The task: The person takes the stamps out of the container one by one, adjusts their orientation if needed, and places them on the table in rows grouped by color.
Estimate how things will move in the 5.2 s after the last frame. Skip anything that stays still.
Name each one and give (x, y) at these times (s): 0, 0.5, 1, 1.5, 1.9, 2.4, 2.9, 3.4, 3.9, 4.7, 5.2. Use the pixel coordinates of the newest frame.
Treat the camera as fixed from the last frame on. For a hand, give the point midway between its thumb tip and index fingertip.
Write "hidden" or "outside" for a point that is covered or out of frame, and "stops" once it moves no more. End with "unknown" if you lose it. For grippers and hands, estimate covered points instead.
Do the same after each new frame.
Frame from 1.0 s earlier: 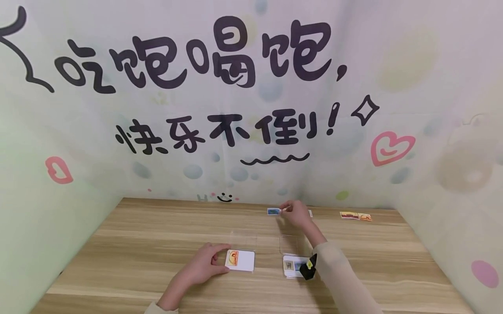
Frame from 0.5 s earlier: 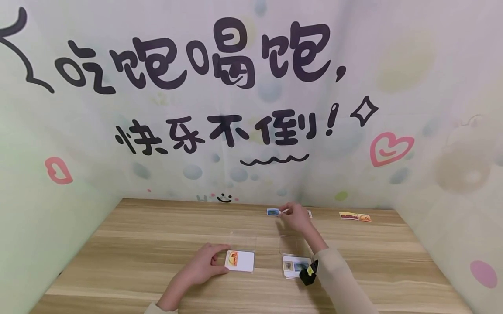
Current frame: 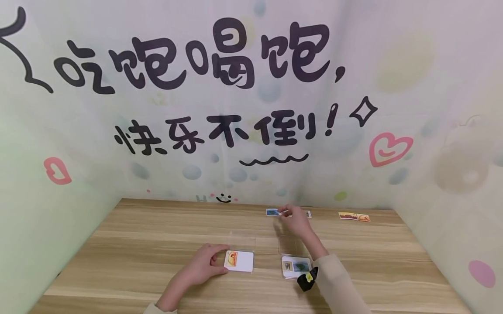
right hand: (278, 214) (276, 217) (274, 220) (269, 225) (266, 226) (261, 228) (259, 230) (257, 233) (255, 235) (249, 238) (244, 242)

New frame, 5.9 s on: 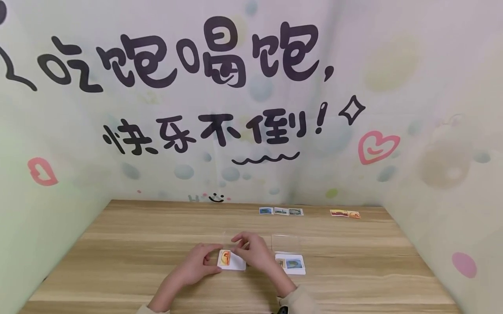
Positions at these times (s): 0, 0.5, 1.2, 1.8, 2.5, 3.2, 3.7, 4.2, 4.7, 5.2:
orange and yellow stamp: (225, 257) (225, 257) (226, 257) (229, 257) (229, 256) (229, 256) (231, 258) (232, 257) (234, 256) (238, 251)
right hand: (231, 246) (227, 251) (226, 256) (229, 258) (231, 252) (230, 251) (232, 251) (234, 250) (237, 249) (241, 245)

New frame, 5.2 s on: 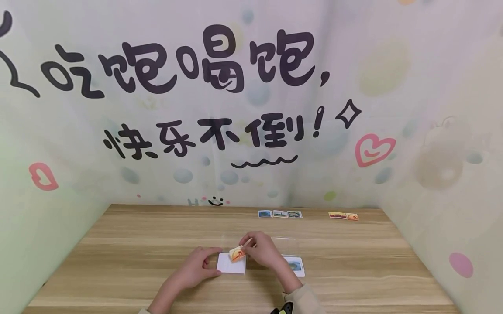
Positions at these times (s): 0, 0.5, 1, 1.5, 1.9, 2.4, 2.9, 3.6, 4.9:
orange and yellow stamp: (237, 254) (241, 250) (246, 246) (250, 242) (253, 241) (255, 239) (259, 237) (265, 233) (275, 229)
right hand: (241, 247) (245, 244) (250, 241) (254, 238) (256, 236) (260, 234) (263, 232) (269, 230) (280, 225)

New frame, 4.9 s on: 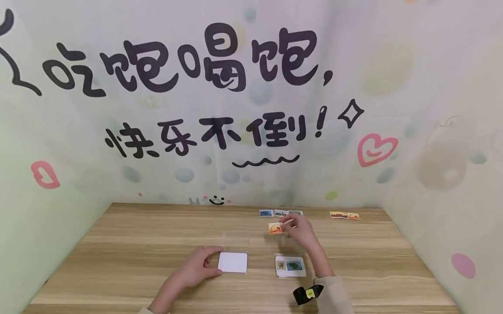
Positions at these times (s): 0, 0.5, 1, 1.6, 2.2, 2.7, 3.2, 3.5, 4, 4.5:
orange and yellow stamp: (276, 229) (282, 225) (287, 225) (291, 224) (294, 224) (296, 224) (296, 225) (297, 225) (300, 225) (303, 223)
right hand: (281, 225) (287, 223) (290, 222) (295, 222) (299, 222) (300, 222) (301, 222) (303, 223) (304, 223) (308, 221)

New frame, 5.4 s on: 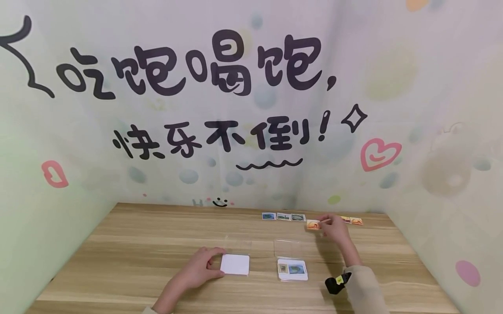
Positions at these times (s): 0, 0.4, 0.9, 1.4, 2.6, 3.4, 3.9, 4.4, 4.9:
orange and yellow stamp: (313, 225) (317, 224) (320, 224) (322, 223) (327, 220) stops
right hand: (319, 223) (322, 222) (325, 222) (327, 220) (331, 217) stops

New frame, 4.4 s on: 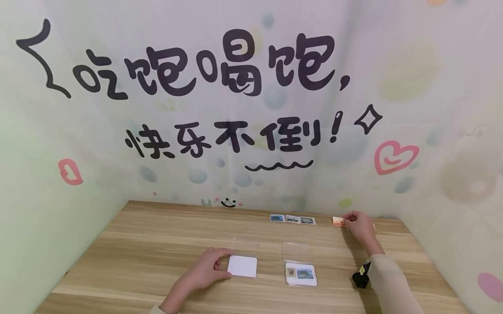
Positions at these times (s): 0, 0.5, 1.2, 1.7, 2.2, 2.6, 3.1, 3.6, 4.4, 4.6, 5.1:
left hand: (233, 265) (233, 265) (233, 265) (232, 264) (233, 264) (232, 265) (232, 264) (233, 264) (237, 264) (240, 264) (249, 261)
right hand: (343, 220) (342, 220) (341, 221) (341, 221) (342, 220) (340, 220) (339, 224) (338, 225) (335, 230) (335, 231) (333, 233)

